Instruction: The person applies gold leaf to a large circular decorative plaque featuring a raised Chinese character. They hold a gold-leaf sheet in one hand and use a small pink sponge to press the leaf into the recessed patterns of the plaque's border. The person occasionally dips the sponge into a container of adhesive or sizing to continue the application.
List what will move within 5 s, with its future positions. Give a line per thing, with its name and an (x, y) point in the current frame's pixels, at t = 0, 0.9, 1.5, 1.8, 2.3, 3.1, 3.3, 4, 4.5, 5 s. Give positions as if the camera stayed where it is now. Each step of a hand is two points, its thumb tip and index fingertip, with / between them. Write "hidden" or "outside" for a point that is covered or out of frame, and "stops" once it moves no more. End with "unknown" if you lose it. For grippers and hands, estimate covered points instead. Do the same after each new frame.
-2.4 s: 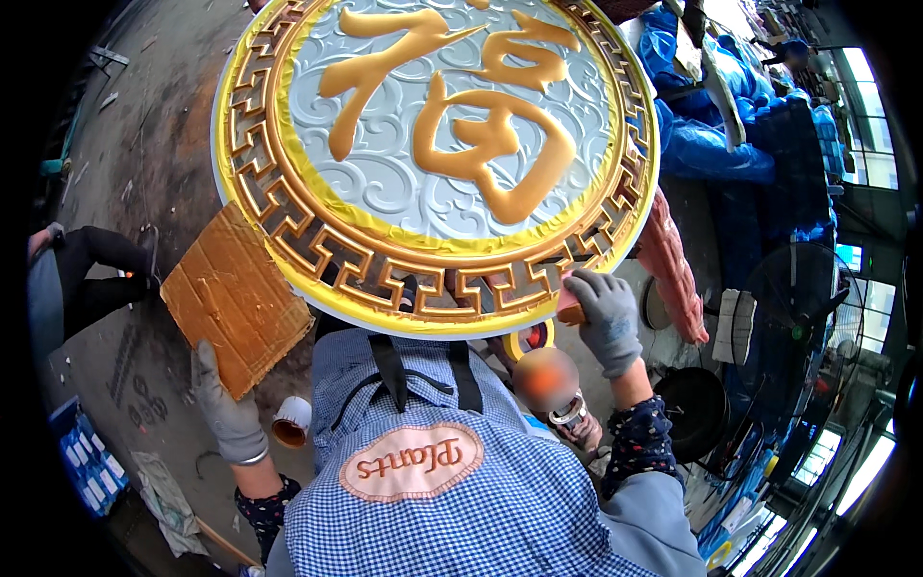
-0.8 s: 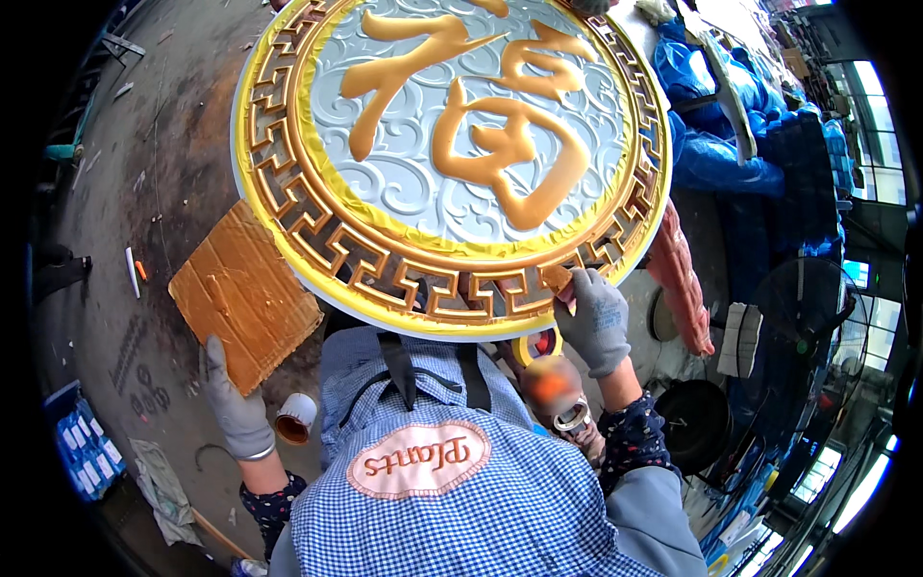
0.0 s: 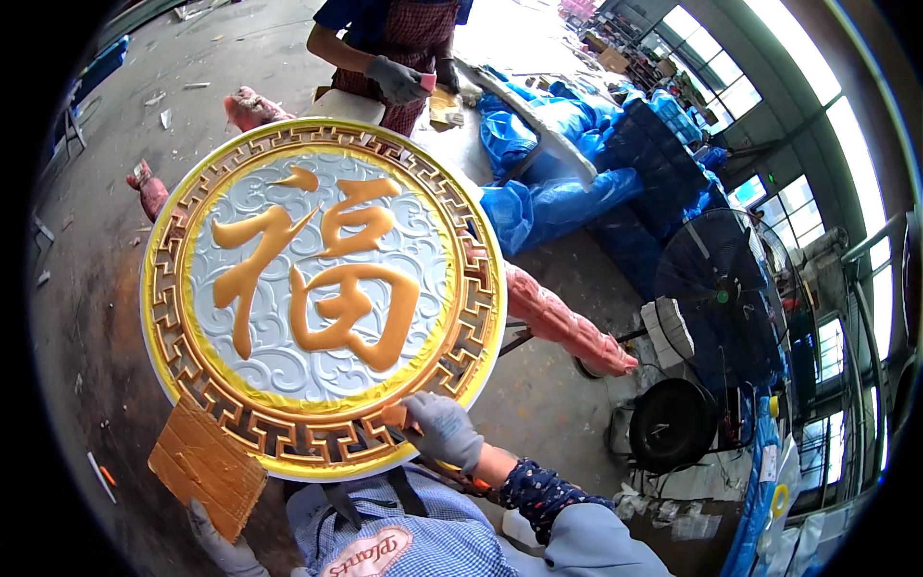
gold-coated cardboard square: (206, 467) (199, 463) (200, 470) (203, 471) (205, 475) (205, 491) stops
small pink sponge with gold tip: (399, 417) (424, 390) (411, 400) (400, 413) (399, 404) (363, 404) (351, 425) (385, 402) (370, 409) (395, 411)
left hand: (218, 519)/(188, 498) (212, 512)/(178, 484) (213, 519)/(181, 496) (197, 514)/(183, 493) (207, 517)/(181, 497) (226, 537)/(197, 518) (228, 537)/(198, 520) (220, 533)/(195, 515) (229, 536)/(199, 517) (215, 535)/(194, 515)
right hand: (407, 425)/(405, 406) (413, 407)/(422, 386) (410, 411)/(415, 391) (407, 419)/(405, 400) (408, 410)/(408, 394) (375, 421)/(374, 410) (366, 431)/(365, 419) (383, 419)/(395, 408) (379, 423)/(389, 417) (399, 428)/(403, 415)

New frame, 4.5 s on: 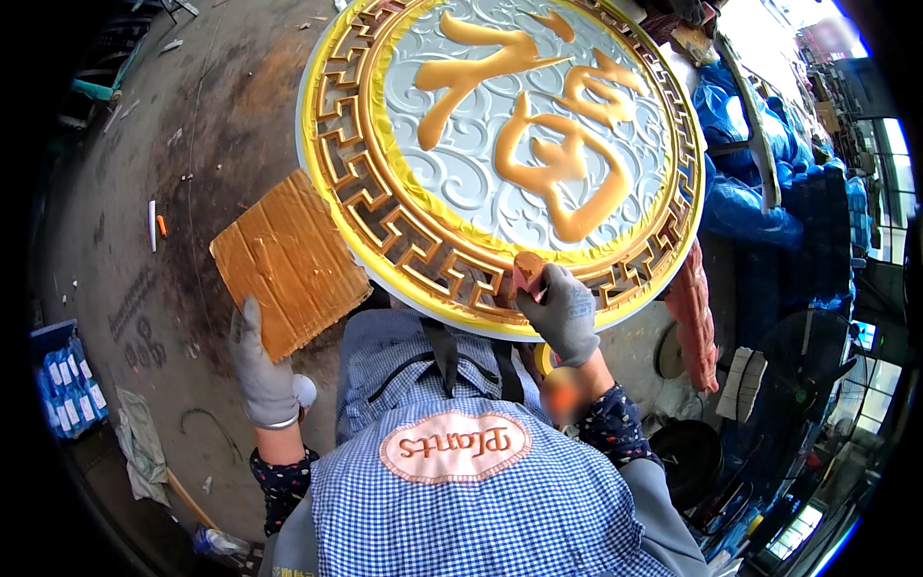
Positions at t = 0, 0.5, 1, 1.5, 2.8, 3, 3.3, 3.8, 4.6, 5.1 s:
gold-coated cardboard square: (290, 264) (283, 268) (289, 267) (287, 271) (285, 285) (315, 273) (343, 251) (336, 236) (286, 207) (271, 207)
small pink sponge with gold tip: (528, 271) (549, 289) (521, 305) (514, 317) (518, 264) (502, 258) (402, 247) (356, 254) (494, 274) (517, 287)
left hand: (274, 325)/(254, 292) (259, 318)/(247, 287) (280, 326)/(252, 289) (276, 334)/(256, 302) (250, 326)/(258, 305) (275, 309)/(286, 285) (297, 275)/(315, 256) (288, 246)/(311, 235) (239, 208)/(261, 200) (228, 209)/(250, 201)
right hand: (527, 291)/(542, 291) (541, 307)/(555, 297) (532, 320)/(530, 299) (530, 319)/(532, 305) (512, 284)/(529, 275) (485, 281)/(498, 253) (383, 273)/(394, 234) (348, 278)/(351, 236) (495, 291)/(509, 282) (511, 297)/(524, 295)

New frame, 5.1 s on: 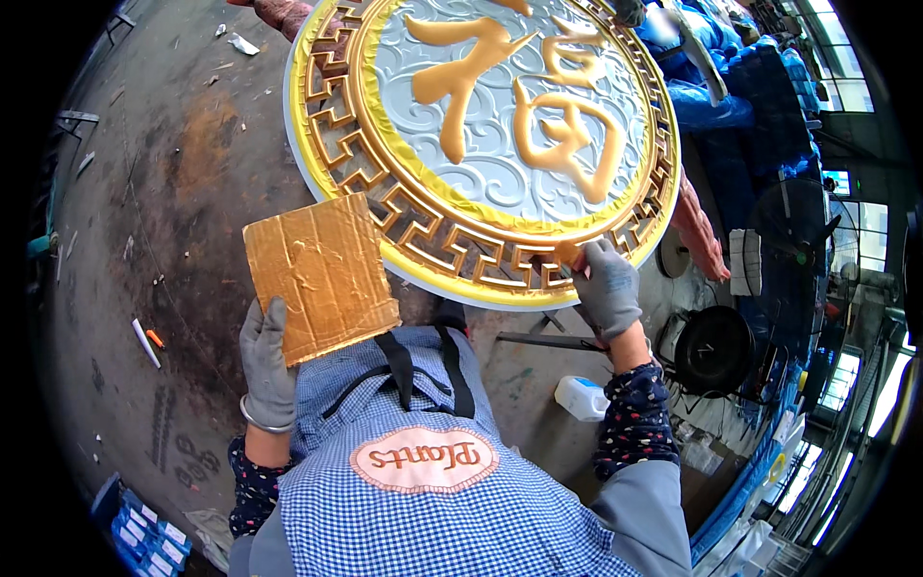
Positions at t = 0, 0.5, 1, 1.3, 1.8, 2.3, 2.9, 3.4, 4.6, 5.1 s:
gold-coated cardboard square: (319, 278) (321, 280) (306, 278) (308, 273) (304, 268) (304, 264) (290, 275) (278, 279) (268, 279) (277, 278)
small pink sponge with gold tip: (571, 257) (514, 290) (545, 263) (525, 253) (540, 262) (548, 258) (502, 255) (465, 205) (474, 196) (511, 221)
left hand: (275, 302)/(289, 281) (276, 303)/(288, 283) (265, 303)/(277, 283) (265, 300)/(278, 280) (260, 295)/(275, 276) (260, 293)/(271, 270) (250, 307)/(261, 285) (239, 313)/(250, 291) stops
right hand: (569, 267)/(581, 262) (536, 290)/(533, 278) (545, 277)/(556, 274) (522, 263)/(537, 251) (533, 276)/(550, 262) (529, 269)/(545, 254) (506, 262)/(502, 241) (465, 230)/(481, 214) (467, 226)/(482, 214) (489, 240)/(502, 222)

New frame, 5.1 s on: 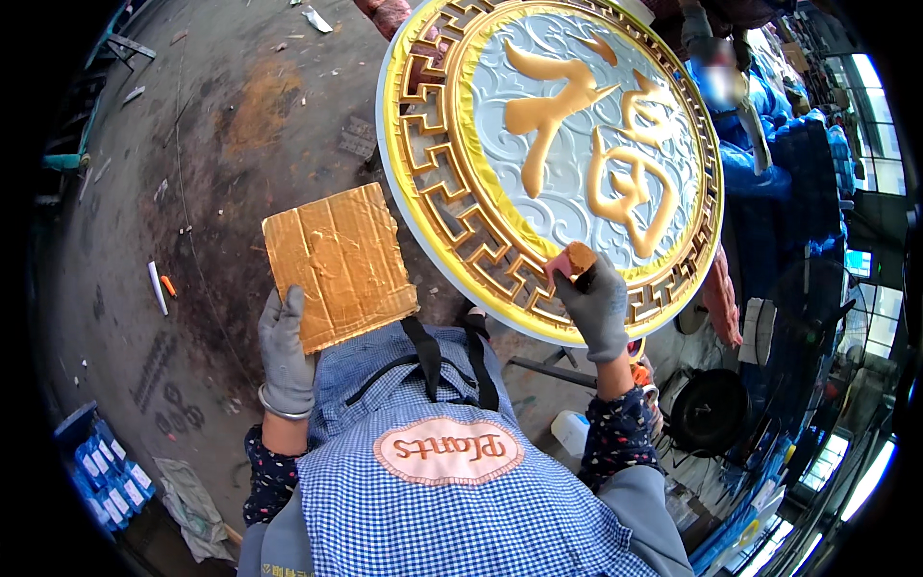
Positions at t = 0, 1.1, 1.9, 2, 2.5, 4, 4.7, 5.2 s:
small pink sponge with gold tip: (571, 261) (550, 276) (528, 293) (551, 277) (518, 290) (498, 259) (493, 248) (507, 278)
right hand: (548, 274)/(562, 260) (548, 291)/(565, 278) (539, 301)/(547, 291) (548, 297)/(556, 286) (526, 298)/(530, 277) (505, 264)/(514, 245) (496, 261)/(501, 242) (494, 294)/(513, 268)

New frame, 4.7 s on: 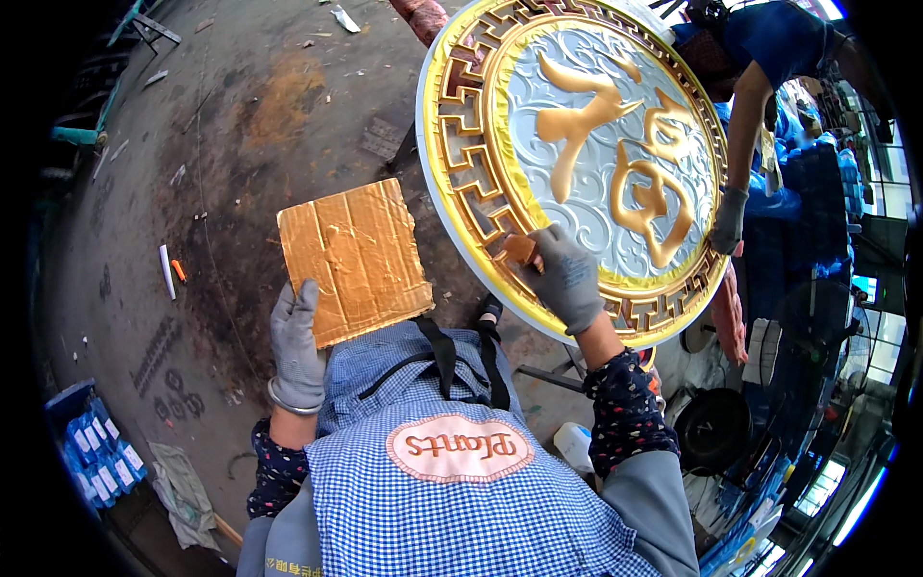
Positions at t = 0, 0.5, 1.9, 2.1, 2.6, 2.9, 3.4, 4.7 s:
gold-coated cardboard square: (353, 261) (379, 253) (553, 293) (555, 301) (568, 305) (526, 283) (485, 273) (492, 278)
small pink sponge with gold tip: (522, 250) (537, 277) (617, 302) (613, 298) (598, 316) (631, 330) (660, 308) (698, 302)
left hand: (308, 285)/(319, 266) (332, 271)/(343, 252) (524, 309)/(519, 293) (530, 317)/(524, 295) (544, 323)/(533, 301) (498, 304)/(490, 281) (452, 293)/(449, 272) (463, 296)/(455, 273)
right hand: (524, 263)/(530, 244) (524, 292)/(544, 268) (601, 316)/(615, 291) (596, 311)/(613, 283) (583, 334)/(599, 306) (620, 340)/(633, 322) (648, 309)/(663, 304) (685, 302)/(698, 295)

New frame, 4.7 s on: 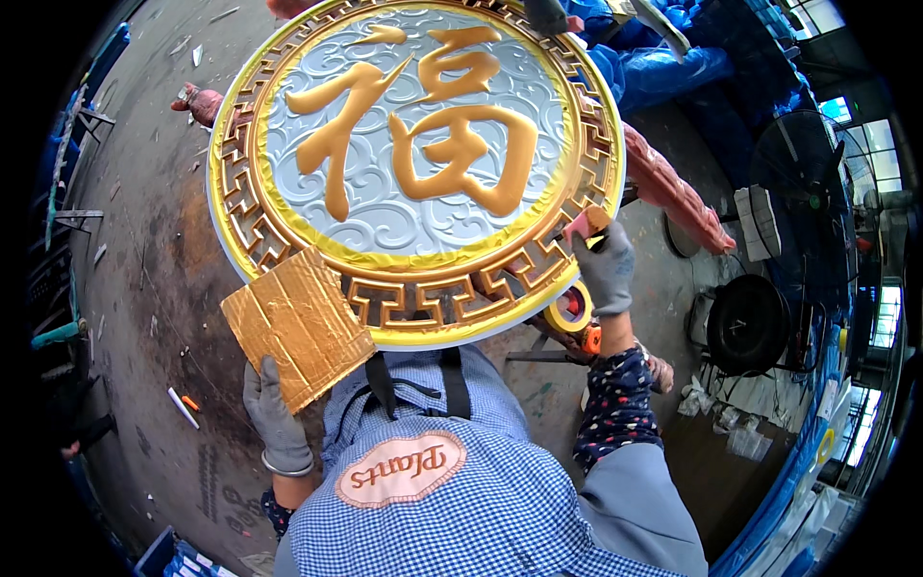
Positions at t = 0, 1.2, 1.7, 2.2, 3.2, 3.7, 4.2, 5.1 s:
gold-coated cardboard square: (297, 329) (288, 311) (224, 317) (159, 313) (122, 276) (124, 240) (123, 200) (130, 144)
small pink sponge with gold tip: (588, 224) (553, 253) (554, 238) (314, 261) (250, 154) (241, 153) (243, 140) (245, 133)
left hand: (264, 359)/(271, 338) (257, 345)/(262, 326) (200, 354)/(203, 336) (142, 349)/(150, 336) (115, 310)/(108, 300) (103, 265)/(111, 260) (100, 218)/(111, 216) (108, 157)/(120, 154)
right hand: (570, 233)/(587, 215) (550, 263)/(559, 240) (536, 251)/(547, 233) (308, 279)/(306, 252) (252, 162)/(254, 146) (245, 160)/(246, 143) (247, 149)/(248, 130) (244, 142)/(246, 122)

